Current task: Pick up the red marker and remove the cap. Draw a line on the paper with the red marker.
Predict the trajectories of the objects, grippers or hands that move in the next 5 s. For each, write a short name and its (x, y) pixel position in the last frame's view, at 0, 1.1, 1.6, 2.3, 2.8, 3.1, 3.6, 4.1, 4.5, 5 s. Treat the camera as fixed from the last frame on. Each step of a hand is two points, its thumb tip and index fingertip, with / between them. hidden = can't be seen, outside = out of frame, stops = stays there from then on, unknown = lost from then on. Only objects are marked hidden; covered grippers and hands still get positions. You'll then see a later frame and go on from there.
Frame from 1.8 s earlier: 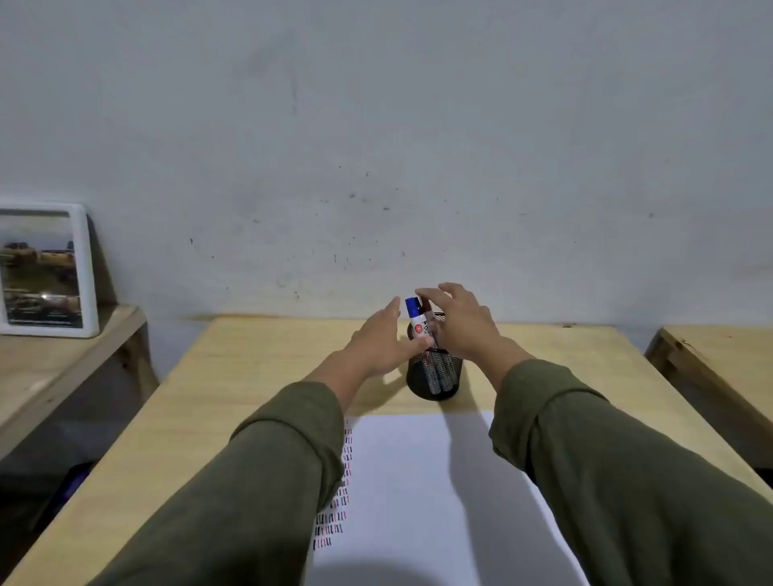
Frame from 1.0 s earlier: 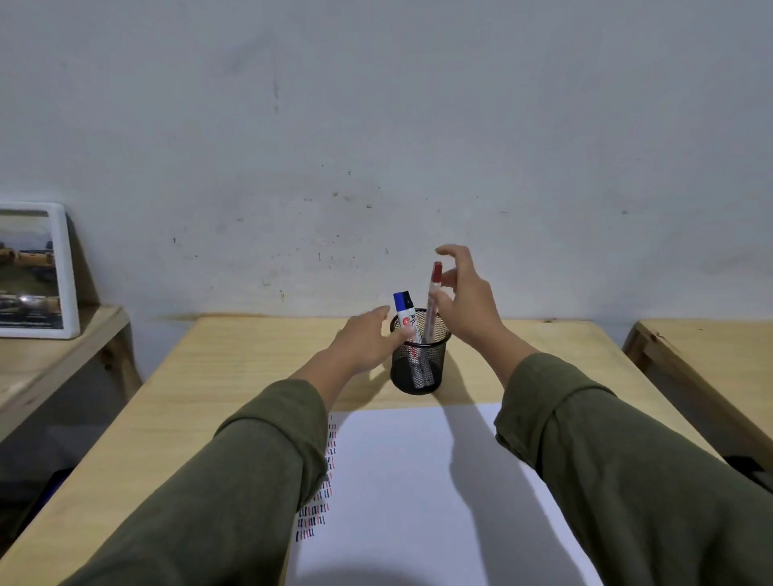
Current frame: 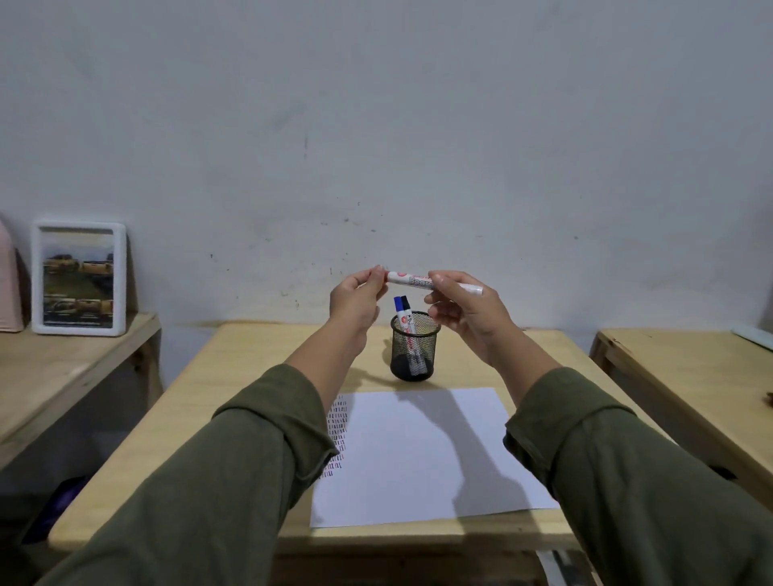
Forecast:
red marker: (425, 283) (421, 283) (415, 280) (417, 280) (412, 286) (405, 327) (399, 386) (390, 417) (381, 437) (380, 441)
red marker cap: (380, 277) (376, 277) (371, 274) (372, 271) (351, 283) (327, 335) (288, 420) (296, 426) stops
left hand: (384, 269)/(387, 271) (371, 270)/(378, 270) (365, 268)/(372, 264) (364, 258)/(376, 267) (349, 263)/(350, 276) (330, 337)/(332, 337) (305, 418)/(299, 411) (318, 470)/(278, 435) (320, 474)/(279, 436) (320, 477)/(278, 439)
right hand: (432, 279)/(427, 279) (416, 271)/(403, 274) (411, 269)/(396, 272) (413, 270)/(396, 272) (409, 277)/(392, 275) (393, 317)/(379, 315) (378, 383)/(372, 378) (356, 421)/(356, 426) (350, 446)/(349, 454) (349, 450)/(348, 458)

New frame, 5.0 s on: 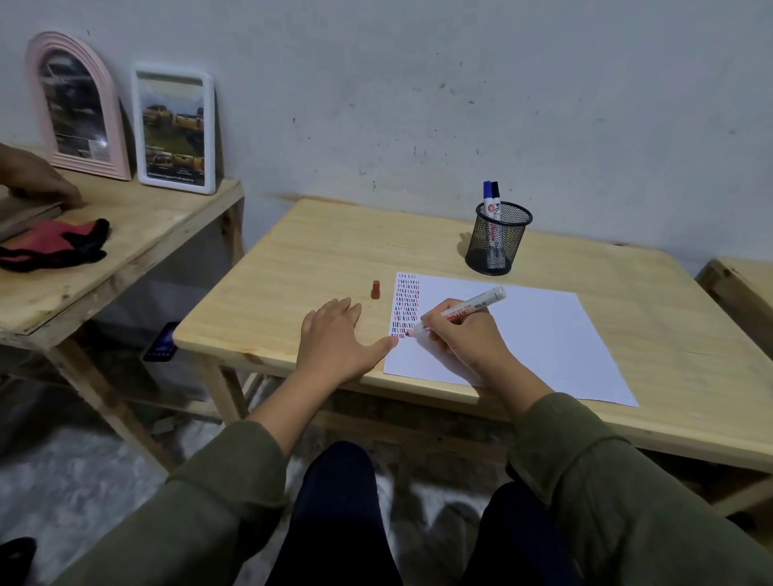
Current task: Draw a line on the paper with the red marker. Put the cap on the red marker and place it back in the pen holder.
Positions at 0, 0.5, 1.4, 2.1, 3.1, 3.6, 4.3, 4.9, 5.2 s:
red marker: (458, 313) (465, 307) (493, 224) (493, 199) (486, 209) (531, 159) (507, 214) (505, 226) (499, 230)
red marker cap: (376, 290) (376, 290) (415, 223) (442, 197) (472, 155) (547, 114) (512, 172) (511, 183) (506, 178)
black marker cap: (495, 190) (495, 190) (495, 190) (495, 190) (495, 190) (495, 190) (495, 190) (495, 190) (513, 189)
left hand: (395, 334)/(356, 299) (393, 331)/(357, 298) (408, 220)/(414, 213) (437, 183)/(450, 193) (463, 158)/(464, 151) (482, 196)/(469, 186) (496, 212)/(486, 196) (495, 212)/(483, 197) (494, 212)/(480, 199)
right hand: (426, 316)/(422, 324) (433, 309)/(431, 315) (464, 212)/(459, 214) (458, 193)/(456, 194) (488, 200)/(480, 190) (524, 168)/(551, 95) (506, 213)/(505, 165) (502, 207)/(497, 178) (501, 202)/(507, 181)

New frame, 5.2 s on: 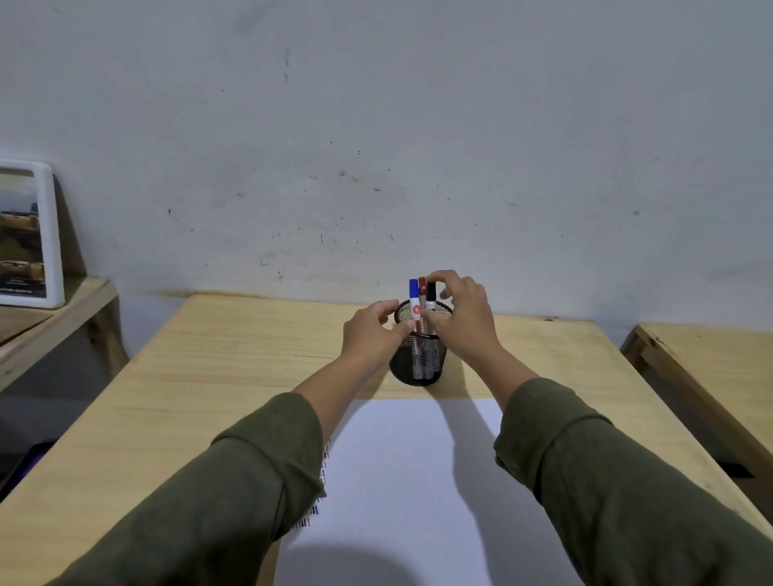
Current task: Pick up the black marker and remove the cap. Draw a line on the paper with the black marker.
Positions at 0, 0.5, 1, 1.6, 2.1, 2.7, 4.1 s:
black marker: (431, 329) (439, 280) (398, 308) (407, 314) (406, 317) (398, 324) (373, 375)
black marker cap: (431, 291) (436, 234) (354, 278) (337, 305) (339, 314) (333, 316) (259, 412)
left hand: (413, 321)/(397, 300) (405, 259)/(403, 249) (357, 272)/(367, 270) (331, 292)/(336, 290) (334, 298)/(345, 308) (326, 297)/(336, 311) (269, 416)/(240, 376)
right hand: (421, 307)/(424, 282) (435, 255)/(462, 215) (393, 307)/(404, 286) (370, 304)/(360, 304) (367, 311)/(357, 315) (364, 316)/(349, 317) (343, 368)/(330, 364)

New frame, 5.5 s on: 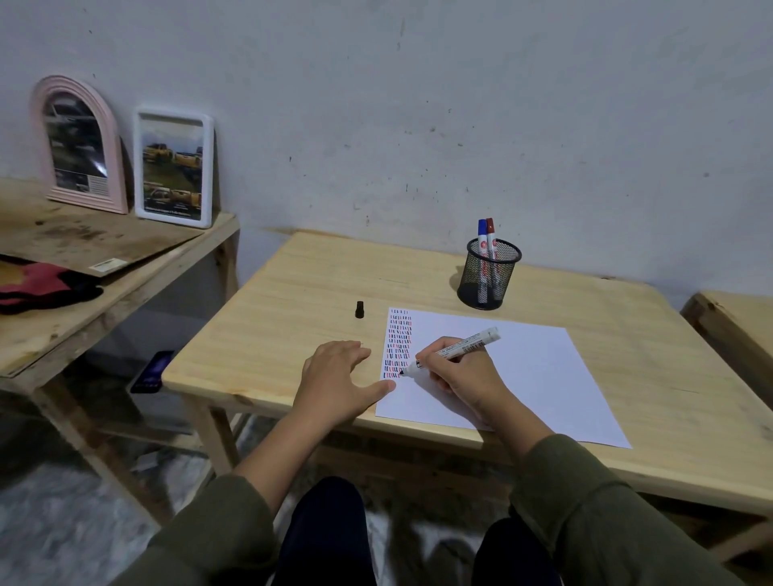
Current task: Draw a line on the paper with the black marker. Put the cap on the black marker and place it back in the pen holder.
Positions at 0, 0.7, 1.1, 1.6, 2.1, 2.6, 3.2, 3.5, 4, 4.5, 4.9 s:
black marker: (452, 352) (452, 352) (461, 319) (464, 278) (471, 259) (465, 259) (473, 258) (452, 249) (510, 210) (500, 221) (491, 248)
black marker cap: (360, 309) (360, 309) (360, 309) (366, 289) (407, 259) (417, 258) (422, 249) (417, 224) (509, 166) (500, 185) (491, 214)
left hand: (393, 379)/(369, 343) (393, 378)/(369, 343) (372, 323)/(357, 300) (372, 292)/(372, 281) (400, 253)/(401, 256) (411, 249)/(410, 257) (415, 250)/(416, 246) (410, 232)/(409, 226) (470, 224)/(465, 216) (486, 248)/(472, 233) (484, 251)/(472, 238)
right hand: (422, 355)/(416, 362) (422, 356)/(417, 363) (429, 319)/(425, 314) (432, 281)/(429, 276) (443, 261)/(438, 258) (435, 264)/(435, 260) (436, 258)/(437, 258) (467, 234)/(437, 242) (505, 218)/(519, 188) (498, 229)/(497, 177) (484, 251)/(483, 213)

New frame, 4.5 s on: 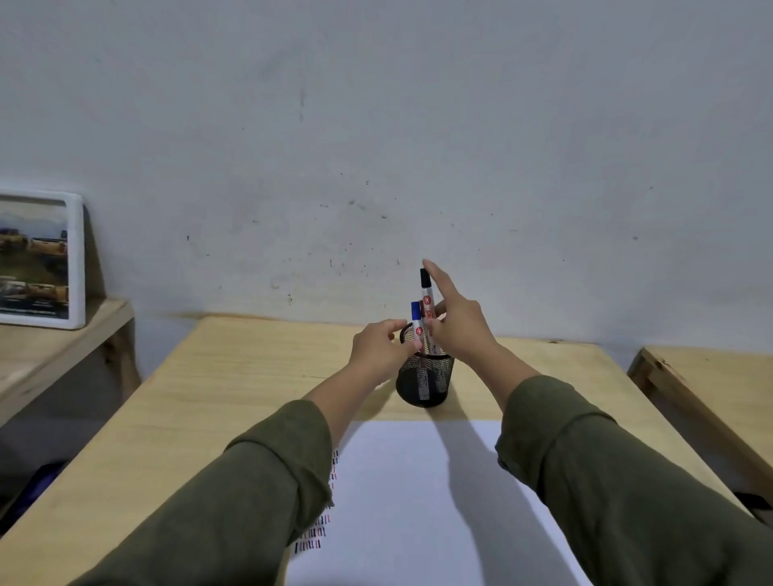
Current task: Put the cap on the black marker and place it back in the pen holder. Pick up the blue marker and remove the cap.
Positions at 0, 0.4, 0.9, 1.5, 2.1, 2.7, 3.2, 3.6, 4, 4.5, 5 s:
black marker: (430, 319) (425, 344) (421, 351) stops
black marker cap: (425, 278) (420, 306) (409, 313) stops
blue marker: (420, 349) (420, 349) (417, 350) (422, 349) (445, 336) (437, 359) (444, 356) (432, 362) (430, 374) (405, 399) (400, 429)
blue marker cap: (415, 311) (415, 311) (410, 313) (424, 314) (415, 285) (366, 338) (376, 332) (371, 342) (324, 350) (283, 417) (279, 439)
left hand: (420, 339)/(405, 318) (419, 342)/(406, 323) (419, 343)/(405, 324) (418, 343)/(404, 325) (415, 281)/(420, 264) (382, 319)/(379, 325) (373, 323)/(380, 317) (367, 316)/(375, 339) (324, 330)/(325, 336) (287, 422)/(270, 385) (288, 449)/(264, 414)
right hand: (431, 317)/(424, 259) (420, 338)/(415, 293) (417, 327)/(406, 296) (420, 327)/(420, 301) (422, 300)/(437, 279) (423, 338)/(407, 338) (422, 327)/(405, 335) (402, 346)/(394, 350) (403, 358)/(394, 348) (376, 388)/(369, 379) (372, 417)/(362, 412)

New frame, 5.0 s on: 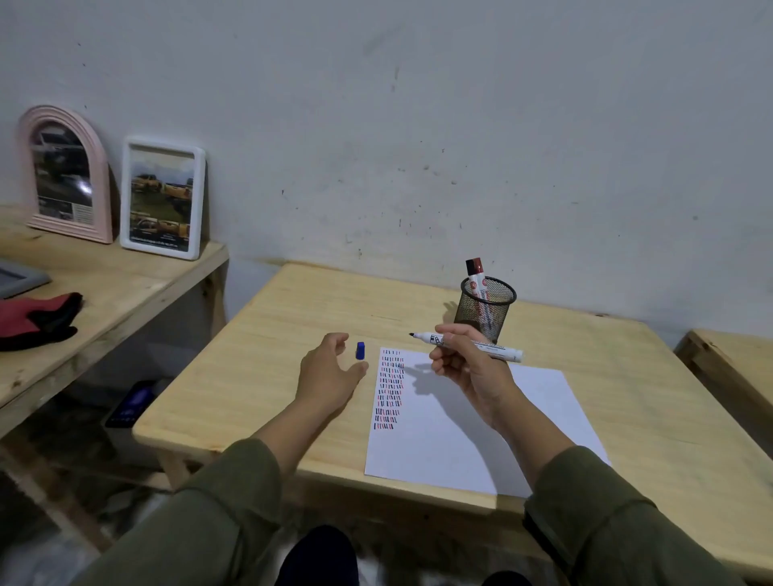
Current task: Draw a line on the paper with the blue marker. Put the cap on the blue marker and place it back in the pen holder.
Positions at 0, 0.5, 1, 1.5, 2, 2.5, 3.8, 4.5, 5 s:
blue marker: (466, 346) (450, 408) (446, 403) (446, 403) (462, 376) (465, 330) (480, 311) (459, 297) (501, 257)
blue marker cap: (360, 350) (360, 350) (360, 350) (360, 350) (360, 350) (367, 337) (427, 302) (462, 250) (519, 218)
left hand: (367, 362)/(346, 335) (381, 432)/(367, 398) (382, 434)/(367, 396) (382, 433)/(365, 397) (370, 380)/(361, 346) (366, 335)/(373, 328) (424, 287)/(424, 294) (451, 253)/(452, 250) (478, 286)/(466, 275)
right hand: (441, 337)/(435, 331) (414, 406)/(409, 409) (412, 405)/(406, 417) (413, 407)/(410, 418) (430, 370)/(429, 379) (435, 327)/(432, 326) (449, 301)/(439, 296) (457, 301)/(459, 272) (500, 260)/(523, 196)

